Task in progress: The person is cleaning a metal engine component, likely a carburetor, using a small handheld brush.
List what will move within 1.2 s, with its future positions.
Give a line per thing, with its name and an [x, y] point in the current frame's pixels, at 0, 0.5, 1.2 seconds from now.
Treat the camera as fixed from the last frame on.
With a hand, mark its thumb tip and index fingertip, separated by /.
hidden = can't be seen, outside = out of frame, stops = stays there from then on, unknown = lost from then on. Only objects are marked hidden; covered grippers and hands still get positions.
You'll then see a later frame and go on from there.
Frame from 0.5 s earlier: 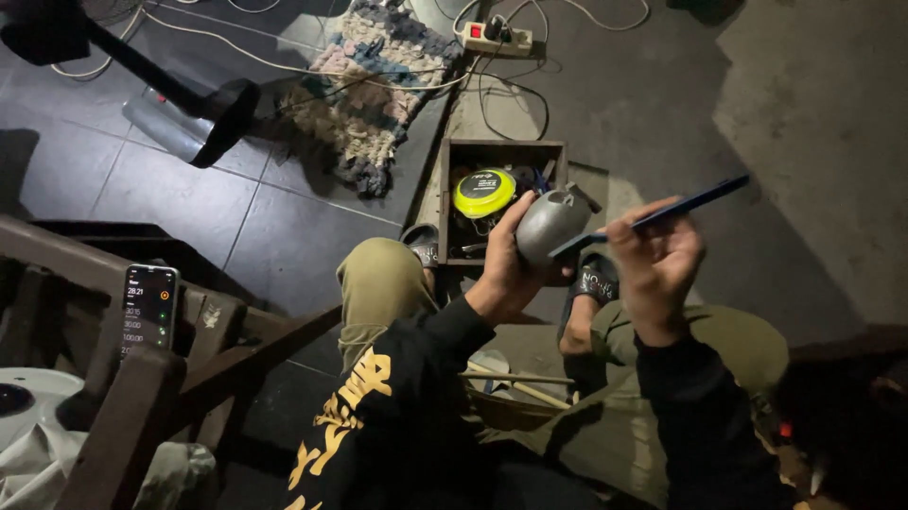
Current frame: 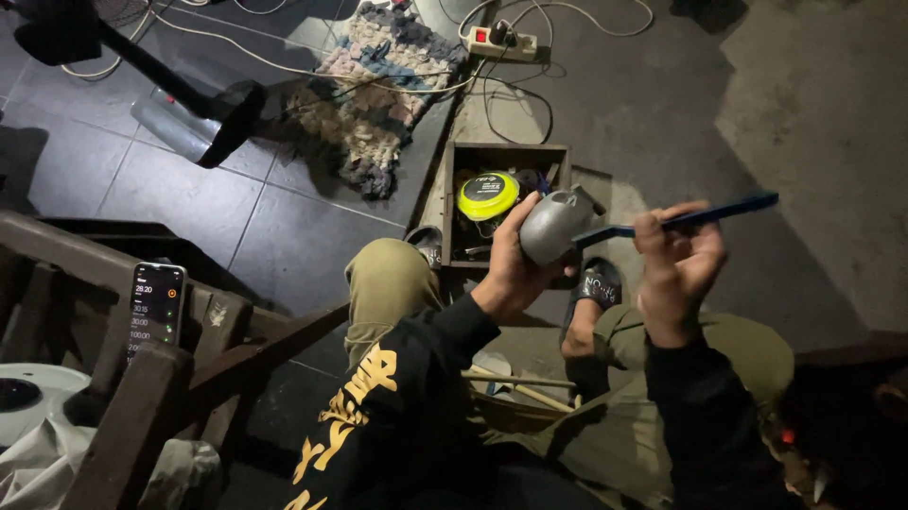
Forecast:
blue toothbrush: [677, 221] [654, 227] [690, 209]
left hand: [539, 187]/[564, 211] [535, 182]/[562, 205] [539, 209]/[560, 214]
right hand: [638, 218]/[658, 226] [617, 217]/[638, 227] [647, 209]/[669, 208]

